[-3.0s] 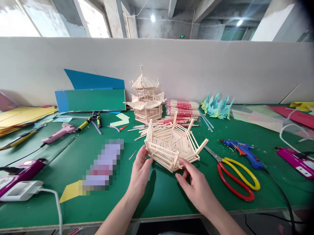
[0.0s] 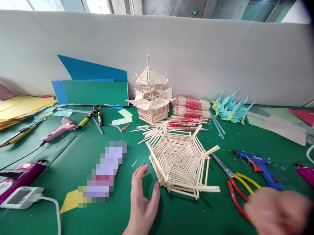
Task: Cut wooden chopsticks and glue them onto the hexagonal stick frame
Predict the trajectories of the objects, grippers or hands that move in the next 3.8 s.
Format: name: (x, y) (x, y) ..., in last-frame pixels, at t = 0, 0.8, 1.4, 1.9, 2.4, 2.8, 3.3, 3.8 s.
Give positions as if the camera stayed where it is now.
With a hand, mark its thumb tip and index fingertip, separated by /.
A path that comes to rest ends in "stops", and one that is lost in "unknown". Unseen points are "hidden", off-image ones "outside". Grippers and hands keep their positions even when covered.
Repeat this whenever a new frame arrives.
hexagonal stick frame: (176, 157) (177, 156) (177, 150) (177, 147) (179, 148) (179, 146) stops
left hand: (153, 182)/(148, 169) (166, 179)/(149, 163) (165, 161)/(155, 146) (166, 157)/(157, 142) (172, 172)/(162, 156) (164, 175)/(154, 157) (173, 165)/(178, 165) (171, 164)/(176, 167)

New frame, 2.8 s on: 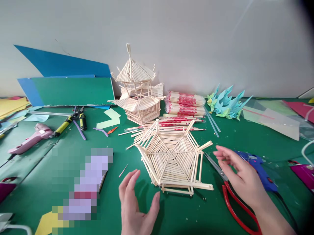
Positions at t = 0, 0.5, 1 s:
left hand: (153, 190)/(140, 171) (162, 180)/(167, 181) (160, 179)/(165, 184)
right hand: (219, 161)/(215, 148) (200, 189)/(193, 188) (199, 190)/(193, 188)

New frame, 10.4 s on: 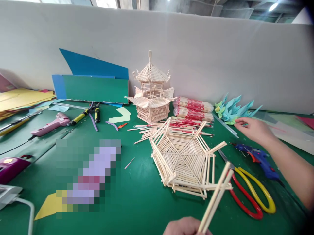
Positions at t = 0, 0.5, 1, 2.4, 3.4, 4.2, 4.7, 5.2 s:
wooden chopstick: hidden (222, 234) outside (224, 216) (186, 187) (176, 186) (174, 183) (175, 178)
wooden chopstick: hidden (220, 233) (172, 216) (158, 168) stops
right hand: (236, 126)/(236, 124) (222, 227)/(214, 225) (289, 212)/(278, 228) (254, 202)/(246, 202) (239, 198)/(224, 193) (241, 196)/(234, 186) (221, 194)/(220, 178) (220, 191)/(218, 181)

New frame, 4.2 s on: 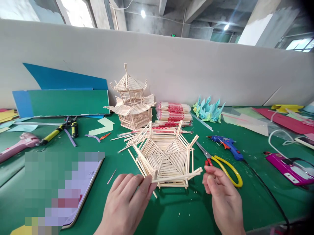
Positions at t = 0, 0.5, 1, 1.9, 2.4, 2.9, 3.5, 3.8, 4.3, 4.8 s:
wooden chopstick: (157, 181) (156, 179) (156, 174) (156, 173) (156, 173) (158, 182) (159, 178) (158, 176) (156, 177) (155, 177)
left hand: (151, 184)/(153, 182) (151, 180)/(151, 182) (153, 174)/(151, 178) (153, 173)/(155, 170) (152, 175)/(154, 170) (151, 186)/(154, 181) (151, 181)/(154, 176) (152, 179)/(155, 176) (149, 180)/(154, 176) (147, 181)/(154, 176)
right hand: (209, 176)/(205, 170) (196, 179)/(195, 166) (195, 177)/(192, 169) (196, 175)/(192, 168) (196, 175)/(192, 167) (195, 181)/(192, 169) (195, 181)/(192, 169) (195, 179)/(190, 170) (195, 178)/(190, 169) (194, 178)/(191, 173)

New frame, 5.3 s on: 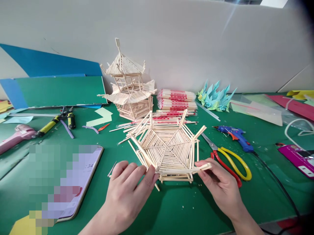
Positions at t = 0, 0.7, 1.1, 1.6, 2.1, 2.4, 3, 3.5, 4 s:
wooden chopstick: (158, 172) (158, 171) (159, 171) (159, 172) (158, 171) (156, 171) (181, 167) (215, 161) (196, 134)
red and yellow scissors: (225, 157) (225, 157) (225, 157) (225, 157) (225, 157) (225, 157) (222, 157) (254, 161) (220, 187)
left hand: (153, 173)/(155, 172) (151, 172)/(154, 172) (151, 173)/(154, 173) (151, 173)/(155, 174) (150, 173)/(154, 173) (146, 175)/(152, 171) unknown
right hand: (200, 173)/(197, 170) (200, 173)/(197, 170) (199, 173)/(196, 169) (199, 173)/(196, 170) (199, 173)/(195, 170) (200, 175)/(195, 165) (234, 160)/(229, 154) (261, 163)/(249, 156) (226, 169)/(222, 199)

